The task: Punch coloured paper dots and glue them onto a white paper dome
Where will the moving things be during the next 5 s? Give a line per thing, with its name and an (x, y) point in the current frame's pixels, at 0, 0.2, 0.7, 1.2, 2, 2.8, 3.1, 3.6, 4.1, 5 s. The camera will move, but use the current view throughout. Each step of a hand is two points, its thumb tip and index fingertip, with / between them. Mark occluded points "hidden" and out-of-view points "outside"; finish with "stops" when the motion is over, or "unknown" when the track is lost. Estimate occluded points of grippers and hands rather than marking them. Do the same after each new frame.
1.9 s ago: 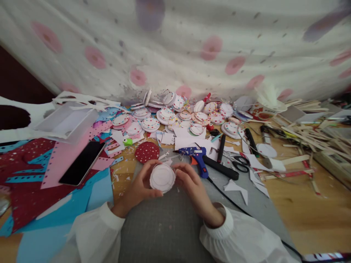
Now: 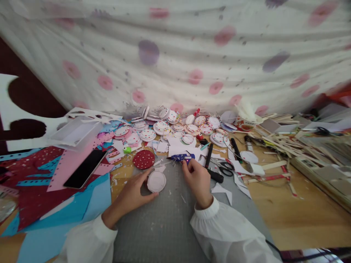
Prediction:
white paper dome: (156, 181) (155, 182) (155, 182) (155, 182) (155, 182) (155, 182) (155, 184) (164, 182) hidden hidden
blue hot glue gun: (185, 158) (185, 160) (194, 151) (215, 155) stops
white rectangular tray: (76, 134) (76, 134) (76, 134) (76, 134) (76, 134) (76, 133) (78, 133) (69, 135) (148, 174) (155, 175)
white foam scrap: hidden hidden hidden hidden hidden hidden hidden (15, 131) (122, 177) (149, 175)
left hand: (155, 193)/(154, 168) (148, 191)/(144, 169) (132, 197)/(134, 191) (146, 169)/(146, 169) (149, 166)/(151, 168) (86, 142)/(73, 137) (79, 144)/(75, 144) (50, 148)/(50, 143) (116, 202)/(126, 196) (135, 178)/(142, 166)
right hand: (184, 162)/(189, 172) (185, 166)/(189, 165) (196, 162)/(198, 161) (215, 163)/(219, 161) (180, 172)/(174, 170) (165, 183)/(163, 173) (157, 198)/(155, 172) (167, 193)/(163, 167) (171, 180)/(172, 160) (179, 172)/(180, 159)

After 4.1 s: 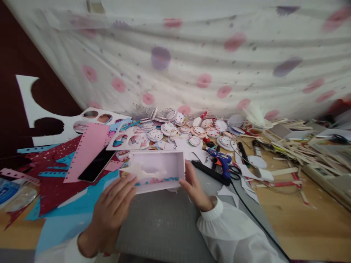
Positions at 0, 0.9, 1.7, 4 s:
white rectangular tray: (156, 171) (164, 170) (158, 186) (156, 192)
white foam scrap: (136, 171) (160, 172) (101, 137) hidden
pink perforated paper sheet: (88, 150) (88, 150) (88, 150) (113, 129)
left hand: (129, 193)/(139, 189) (147, 173)/(153, 162) (118, 136)/(113, 141) (115, 160)/(108, 157)
right hand: (180, 177)/(180, 159) (188, 171)/(188, 158) (184, 184)/(181, 169) (186, 175)/(181, 175)

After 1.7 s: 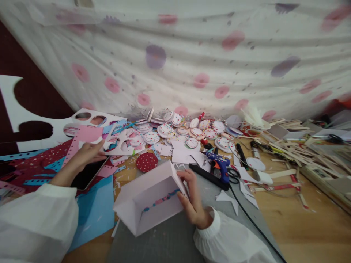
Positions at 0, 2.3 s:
pink perforated paper sheet: (83, 139) (102, 134)
left hand: (110, 140)/(106, 145) (105, 169)/(97, 166)
right hand: (181, 193)/(178, 176) (182, 184)/(178, 182)

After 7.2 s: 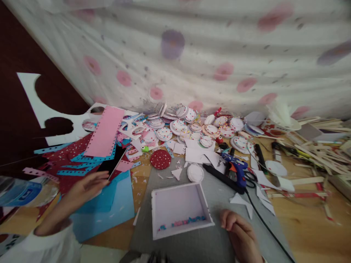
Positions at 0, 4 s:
left hand: (110, 184)/(109, 178) (155, 222)/(159, 215)
right hand: (227, 222)/(229, 232) (183, 161)/(184, 166)

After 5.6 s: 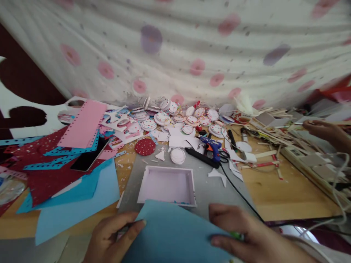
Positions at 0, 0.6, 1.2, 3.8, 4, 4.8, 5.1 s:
light blue paper sheet: (178, 236) (183, 221) (179, 207) (177, 214) stops
small green paper punch: (236, 235) (202, 180) (164, 174) (159, 182) (159, 176) (164, 173) (164, 180)
right hand: (212, 240)/(223, 258) (202, 186)/(191, 180) (163, 193)/(158, 176) (159, 195)/(150, 190) (153, 193)/(152, 184) (158, 186)/(163, 181) (161, 197)/(159, 185)

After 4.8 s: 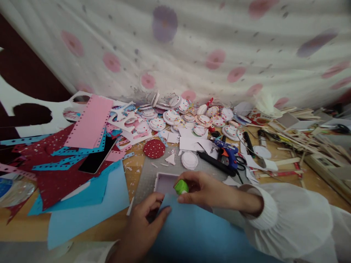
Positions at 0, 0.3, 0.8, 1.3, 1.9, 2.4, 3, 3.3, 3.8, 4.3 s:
light blue paper sheet: (197, 234) (197, 236) (197, 239) (197, 240) (196, 244) (196, 243) (194, 240) (194, 240) (194, 243) (191, 246)
small green paper punch: (182, 188) (181, 196) (179, 201) (178, 202) (177, 202) (176, 199) (178, 201) (178, 201) (177, 202) (177, 207)
left hand: (169, 206)/(168, 203) (170, 206)/(170, 204) (169, 209)/(170, 197) (169, 209)/(171, 198) (189, 220)/(174, 206) (184, 215)/(173, 202) (171, 205)/(168, 212) (172, 207)/(169, 213) (176, 218)/(169, 196) (182, 217)/(172, 210)
right hand: (176, 205)/(178, 194) (179, 216)/(175, 199) (178, 227)/(171, 204) (178, 219)/(177, 207) (181, 214)/(178, 209) (178, 211)/(174, 205) (178, 218)/(174, 205) (180, 220)/(176, 206) (180, 213)/(174, 206) (183, 217)/(178, 212)

